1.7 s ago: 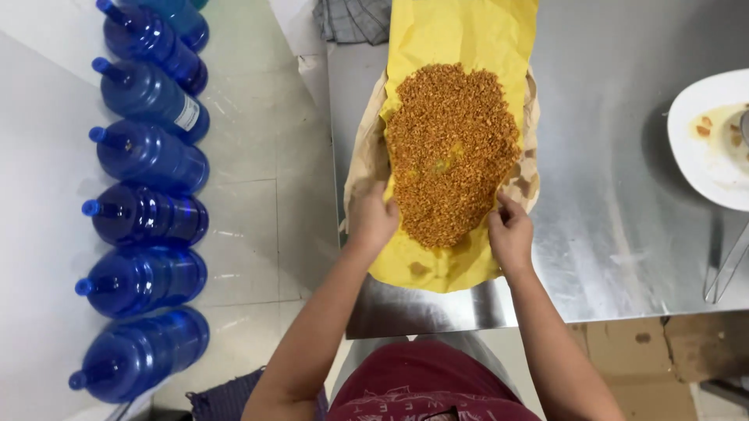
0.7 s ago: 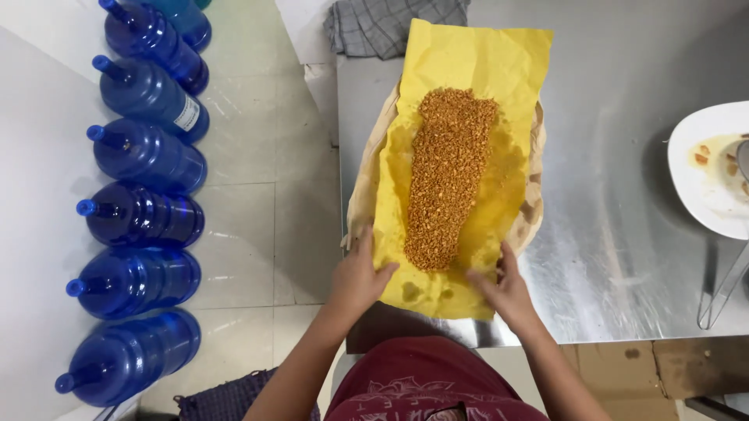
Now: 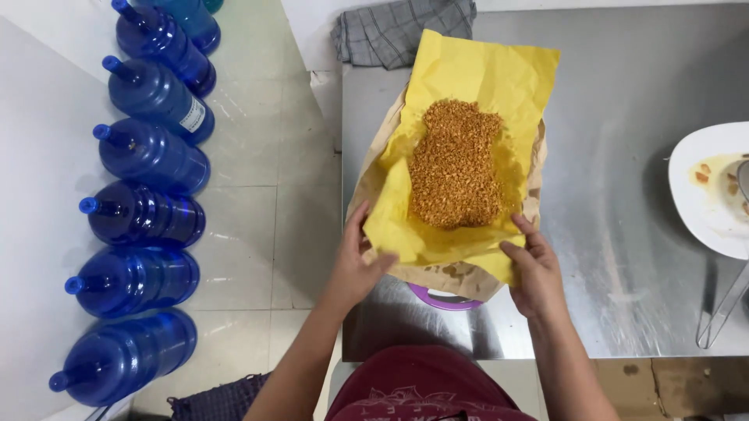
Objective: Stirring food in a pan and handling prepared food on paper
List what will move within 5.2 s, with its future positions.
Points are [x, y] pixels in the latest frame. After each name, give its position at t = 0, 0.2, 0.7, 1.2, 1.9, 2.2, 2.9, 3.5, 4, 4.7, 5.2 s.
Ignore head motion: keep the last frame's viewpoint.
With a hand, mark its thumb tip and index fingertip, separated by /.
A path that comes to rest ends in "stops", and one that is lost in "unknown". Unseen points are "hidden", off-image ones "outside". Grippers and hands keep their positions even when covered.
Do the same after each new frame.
oil-stained yellow paper sheet: [462, 158] [466, 149] [465, 138] [467, 136] [472, 121] [441, 113] outside outside outside outside outside
pile of fried golden garlic bits: [456, 164] [454, 156] [452, 143] [455, 143] [411, 140] [357, 137] outside outside outside outside outside
left hand: [403, 254]/[374, 198] [444, 299]/[396, 221] [406, 255]/[406, 239] [417, 246]/[410, 237] [385, 230]/[381, 217] [309, 219]/[317, 200] [49, 74]/[59, 84] outside outside outside outside
right hand: [504, 247]/[514, 218] [456, 256]/[458, 228] [524, 81]/[559, 35] [520, 64]/[523, 62] [541, 63]/[545, 74] [546, 52]/[559, 49] outside outside outside outside outside

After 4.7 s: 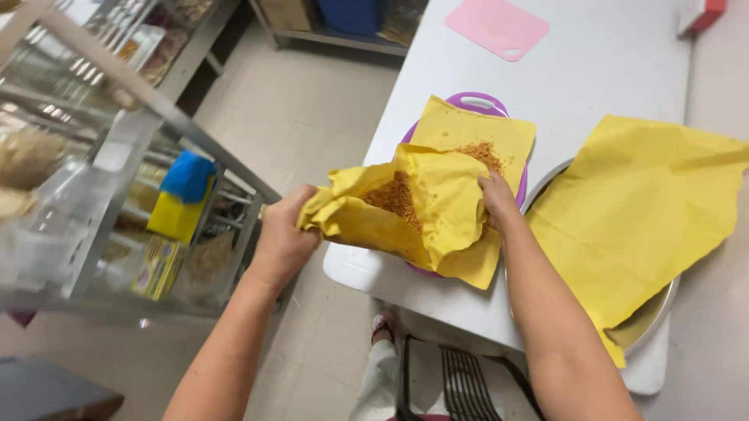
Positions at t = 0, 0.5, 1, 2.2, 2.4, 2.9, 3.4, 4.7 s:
oil-stained yellow paper sheet: [410, 205] [406, 180] [431, 157] [512, 124] [521, 123] [561, 102] hidden [289, 205]
pile of fried golden garlic bits: [394, 199] [405, 168] [432, 161] [403, 171] stops
left hand: [314, 220]/[321, 194] [362, 157]/[375, 131] [404, 122]/[414, 99] [505, 66]/[532, 41] [517, 60]/[547, 39] [565, 13]/[527, 28] unknown
right hand: [476, 178]/[478, 170] [471, 206]/[475, 201] [417, 210]/[424, 209] [467, 161]/[474, 161] [467, 152]/[476, 154] [458, 144]/[464, 142] [469, 150]/[484, 135] [474, 211]/[507, 172]

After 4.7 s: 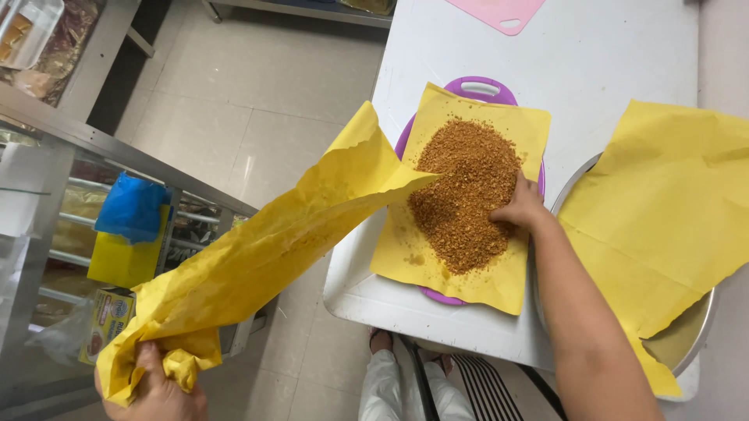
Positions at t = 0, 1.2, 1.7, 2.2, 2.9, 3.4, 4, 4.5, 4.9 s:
oil-stained yellow paper sheet: [281, 240] [292, 258] [385, 246] [563, 417] outside outside outside outside outside
left hand: [143, 336]/[100, 342] [156, 396]/[132, 402] [222, 403]/[196, 399] outside outside outside outside outside outside
right hand: [489, 216]/[521, 168] [465, 219]/[473, 187] [679, 323]/[566, 281] outside outside outside outside outside outside

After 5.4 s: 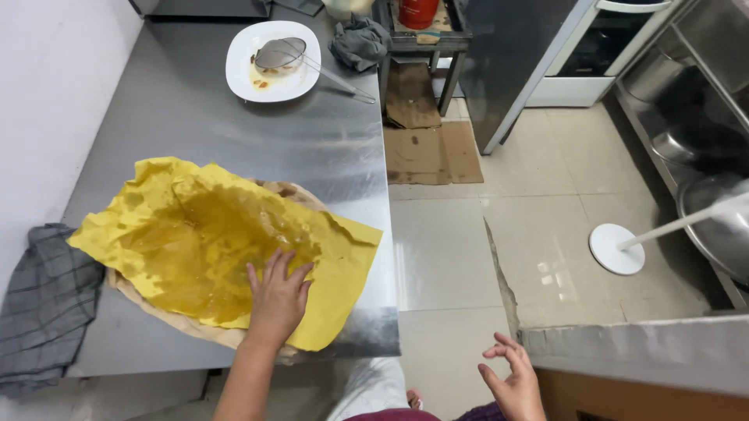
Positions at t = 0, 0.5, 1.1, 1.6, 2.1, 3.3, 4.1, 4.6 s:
oil-stained yellow paper sheet: [222, 251] [198, 267] [198, 267] [198, 267] hidden hidden hidden hidden
crumpled grey cloth: [359, 42] [359, 42] [359, 42] [359, 42] [392, 43] outside outside outside
left hand: [304, 285]/[309, 268] [377, 201]/[379, 183] [435, 158]/[434, 144] [389, 66]/[370, 46] [388, 62]/[379, 54] outside outside outside
right hand: [483, 366]/[485, 359] [492, 277]/[496, 253] [515, 202]/[514, 188] [458, 76]/[446, 61] [408, 50]/[387, 22] outside outside outside

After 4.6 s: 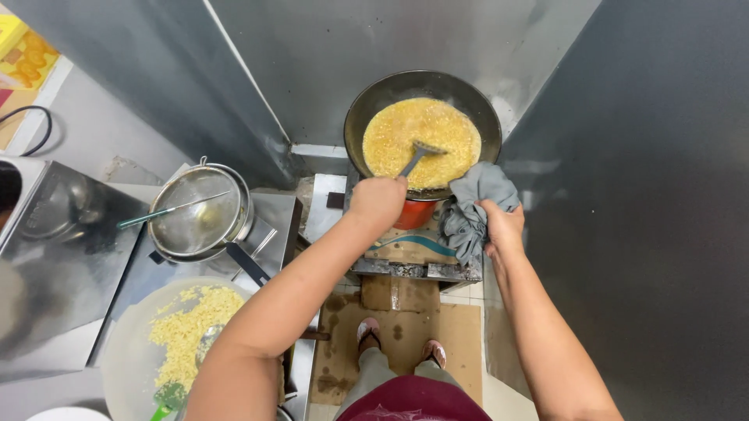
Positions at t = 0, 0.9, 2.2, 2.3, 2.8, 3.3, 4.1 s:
dark grey spatula: [412, 163] [382, 179] [420, 147] [423, 157] [389, 186] [392, 182] [403, 156]
left hand: [394, 190]/[395, 193] [358, 202]/[359, 208] [402, 176]/[404, 178] [401, 183]/[402, 186] [358, 194]/[356, 200] [369, 199]/[368, 204] [385, 191]/[386, 194]

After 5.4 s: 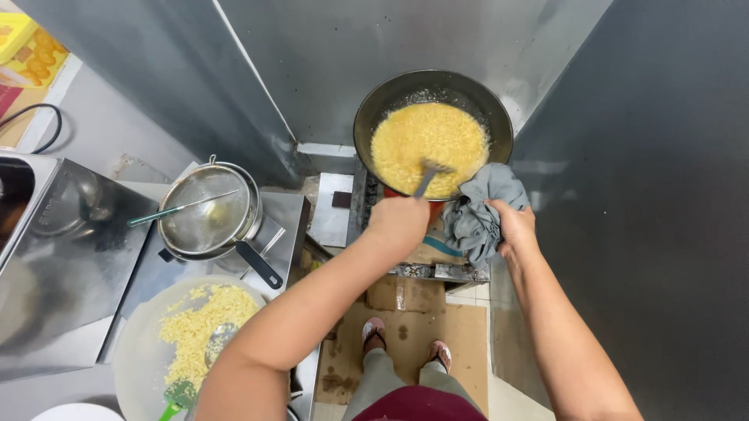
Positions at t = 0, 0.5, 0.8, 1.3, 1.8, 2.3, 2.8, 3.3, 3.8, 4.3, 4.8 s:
dark grey spatula: [425, 181] [432, 182] [399, 173] [403, 176] [415, 184] [431, 178] [383, 186] [409, 144] [418, 158] [383, 172] [410, 167]
left hand: [411, 216]/[409, 222] [416, 214]/[415, 216] [396, 210]/[395, 218] [398, 212]/[397, 217] [406, 221]/[403, 227] [417, 217]/[415, 213] [349, 196]/[345, 205] [385, 170]/[386, 174] [395, 183]/[395, 187] [348, 179]/[345, 193] [387, 196]/[388, 200]

